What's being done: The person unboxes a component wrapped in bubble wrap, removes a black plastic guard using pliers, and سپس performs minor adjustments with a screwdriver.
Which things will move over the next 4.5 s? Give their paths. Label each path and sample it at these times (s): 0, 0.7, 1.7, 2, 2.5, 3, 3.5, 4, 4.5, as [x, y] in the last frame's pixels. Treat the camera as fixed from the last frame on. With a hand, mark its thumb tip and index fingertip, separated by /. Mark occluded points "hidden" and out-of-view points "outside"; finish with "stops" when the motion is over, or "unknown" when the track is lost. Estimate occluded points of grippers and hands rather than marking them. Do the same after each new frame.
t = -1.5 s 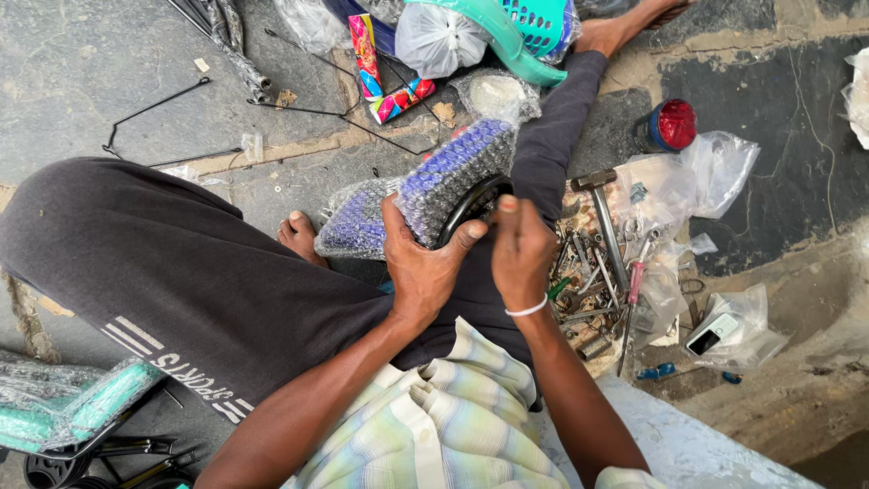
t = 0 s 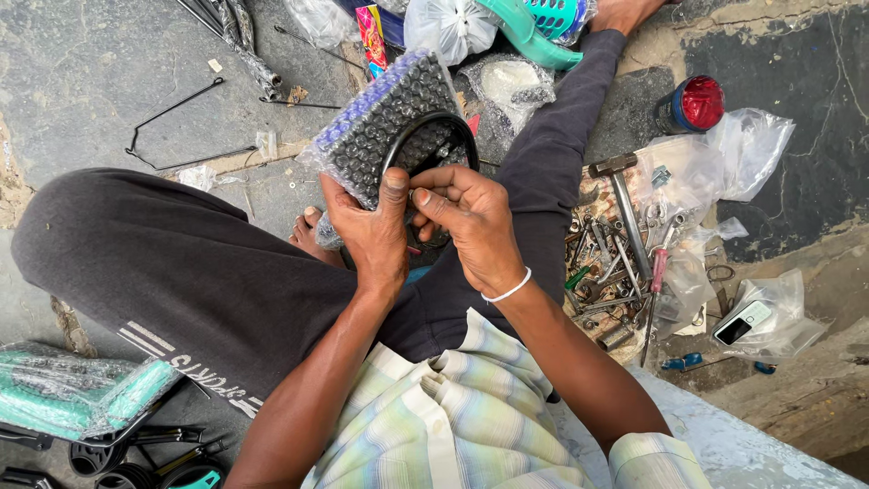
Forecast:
bubble-wrapped purple seat on black metal carrier rack: [396, 149] [398, 149] [401, 145] [401, 149] [402, 142] [192, 205] [221, 288] [233, 273] [236, 227]
left hand: [396, 174]/[365, 156] [401, 181]/[370, 159] [402, 182]/[370, 156] [399, 181]/[371, 157] [399, 177]/[368, 154] outside outside/[56, 221] [272, 343]/[163, 279] [272, 319]/[126, 275]
right hand: [419, 194]/[414, 187] [419, 201]/[420, 188] [429, 185]/[431, 184] [425, 188]/[428, 185] [416, 188]/[420, 180] [399, 252]/[433, 194] [264, 220]/[328, 228] [259, 236]/[257, 184] [299, 211]/[300, 163]

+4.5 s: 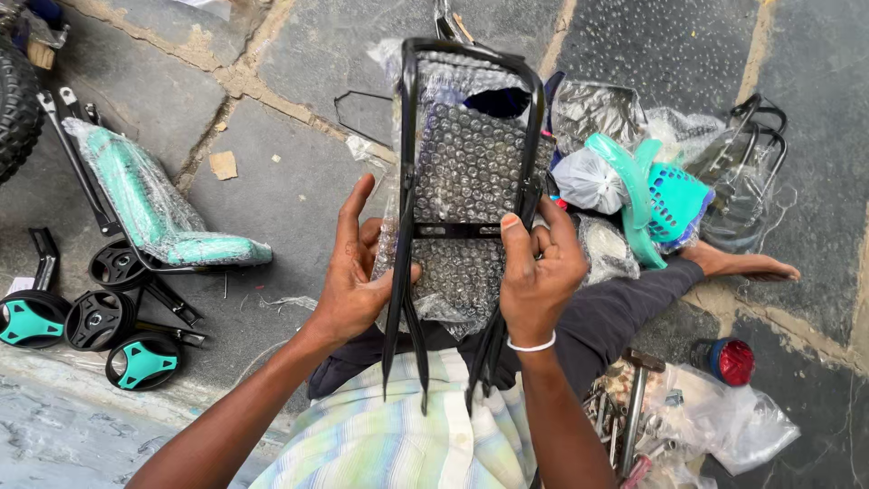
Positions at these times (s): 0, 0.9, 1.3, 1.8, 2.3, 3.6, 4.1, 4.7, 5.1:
bubble-wrapped purple seat on black metal carrier rack: [459, 197] [482, 198] [499, 186] [507, 181] [452, 169] [471, 165] [494, 167] stops
left hand: [418, 268]/[365, 176] [430, 303]/[416, 234] [414, 307]/[428, 237] [471, 223]/[475, 180] [420, 213]/[414, 165] [473, 187]/[414, 138] [489, 198]/[439, 145] stops
right hand: [510, 214]/[526, 191] [534, 221]/[545, 202] [552, 218]/[561, 206] [597, 199]/[573, 196] [621, 168]/[611, 152] [534, 145]/[536, 129] [515, 220]/[514, 217] [506, 221]/[515, 208] [506, 221]/[522, 206]

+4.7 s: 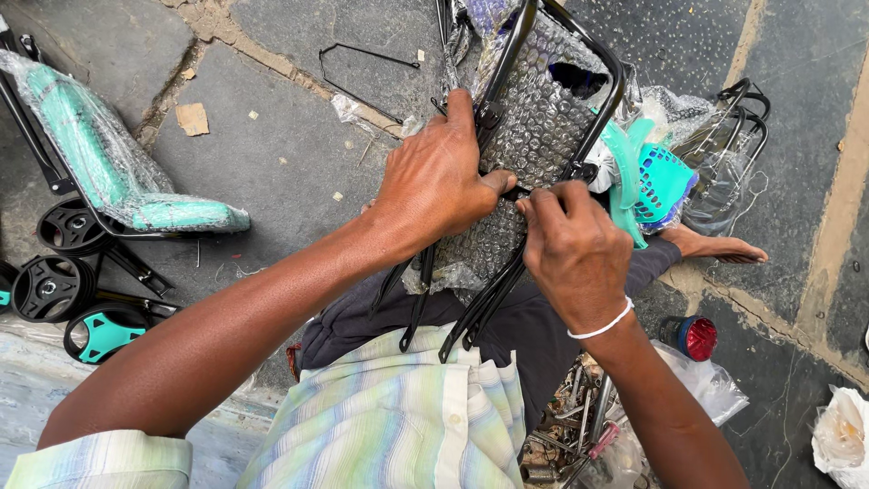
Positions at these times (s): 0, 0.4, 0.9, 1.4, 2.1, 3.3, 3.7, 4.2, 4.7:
left hand: [507, 183]/[457, 109] [506, 183]/[457, 111] [506, 185]/[455, 115] [472, 222]/[457, 122] [473, 181]/[453, 133] [478, 187]/[448, 153] [474, 186]/[442, 150] [473, 188]/[447, 148] [477, 193]/[451, 103]
right hand: [523, 208]/[535, 196] [525, 209]/[545, 194] [559, 198]/[575, 201] [640, 199]/[644, 186] [503, 184]/[511, 180] [478, 202]/[501, 204] [481, 198]/[499, 193] [485, 200]/[498, 196] [562, 184]/[560, 180]

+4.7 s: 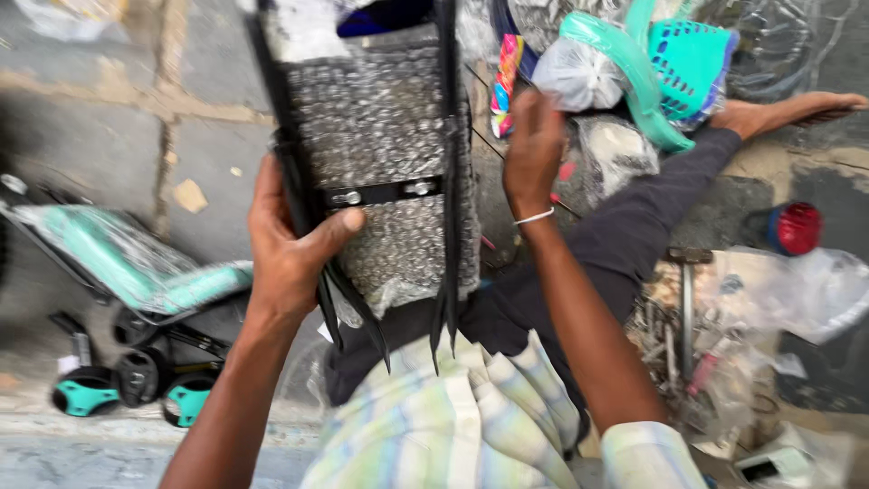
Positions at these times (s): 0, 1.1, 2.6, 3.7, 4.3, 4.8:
bubble-wrapped purple seat on black metal carrier rack: [377, 156] [291, 134] [320, 124] [367, 124] [382, 132] [388, 129]
pliers with pink handles: hidden [480, 188] [480, 228] [429, 220] [443, 257] [431, 243]
left hand: [366, 213]/[317, 139] [277, 191]/[198, 90] [294, 182]/[243, 76] [332, 198]/[329, 94] [337, 193]/[341, 100] [341, 199]/[356, 101]
right hand: [518, 135]/[519, 129] [499, 214]/[479, 198] [490, 298]/[465, 266] [443, 276]/[438, 228] [460, 311]/[416, 286] [446, 285]/[423, 253]

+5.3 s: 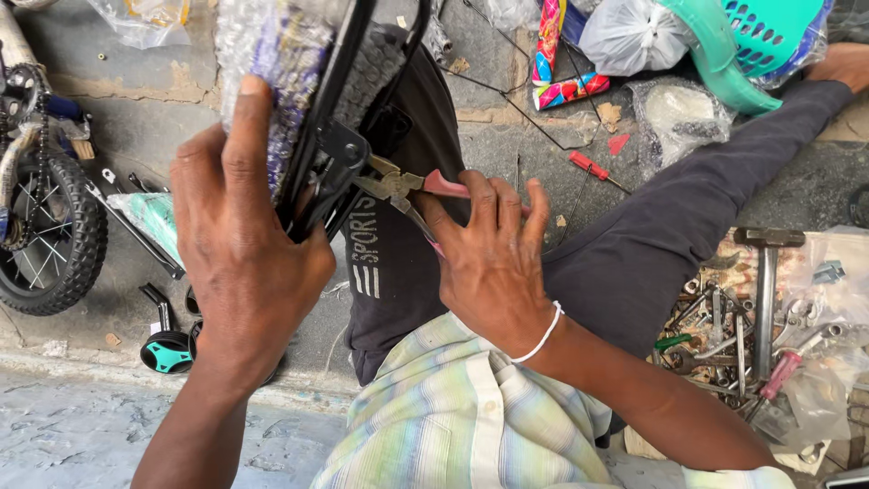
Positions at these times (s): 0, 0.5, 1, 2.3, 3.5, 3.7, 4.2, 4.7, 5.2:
pliers with pink handles: [418, 197] [424, 204] [422, 244] [412, 232] [411, 208] [417, 244] [412, 232] [417, 191] [410, 216]
right hand: [446, 244]/[428, 198] [427, 258]/[428, 207] [431, 293]/[398, 263] [424, 282]/[397, 254] [423, 264]/[420, 237] [424, 290]/[399, 267] [423, 276]/[402, 242] [449, 235]/[429, 188] [412, 261]/[403, 257]

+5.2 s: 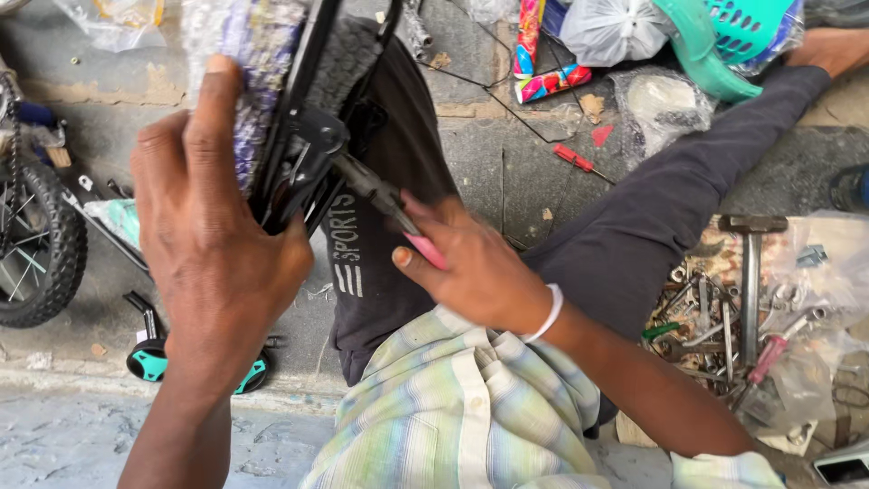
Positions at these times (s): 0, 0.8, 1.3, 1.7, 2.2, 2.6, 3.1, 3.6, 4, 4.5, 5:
bubble-wrapped purple seat on black metal carrier rack: [289, 102] [296, 113] [293, 110] [282, 104] [294, 107] [295, 108] [287, 111] [288, 120] [296, 119] [296, 124] [285, 128]
pliers with pink handles: [394, 212] [400, 239] [394, 207] [381, 212] [403, 206] [396, 197] [416, 202] [403, 184] [399, 187] [392, 224] [395, 213]
left hand: [268, 194]/[212, 82] [260, 203]/[221, 113] [277, 195]/[215, 102] [270, 194]/[208, 101] [280, 197]/[220, 92] [286, 198]/[224, 99] [285, 187]/[196, 83] [274, 212]/[198, 59] [292, 217]/[211, 66] [274, 209]/[211, 85] [282, 196]/[187, 71]
right hand: [397, 256]/[388, 253] [408, 271]/[390, 293] [409, 251]/[418, 207] [390, 274]/[427, 265] [413, 256]/[442, 228] [416, 243]/[437, 205] [412, 282]/[402, 275] [420, 233]/[415, 181] [438, 221]/[418, 177] [423, 275]/[407, 251] [417, 280]/[405, 223]

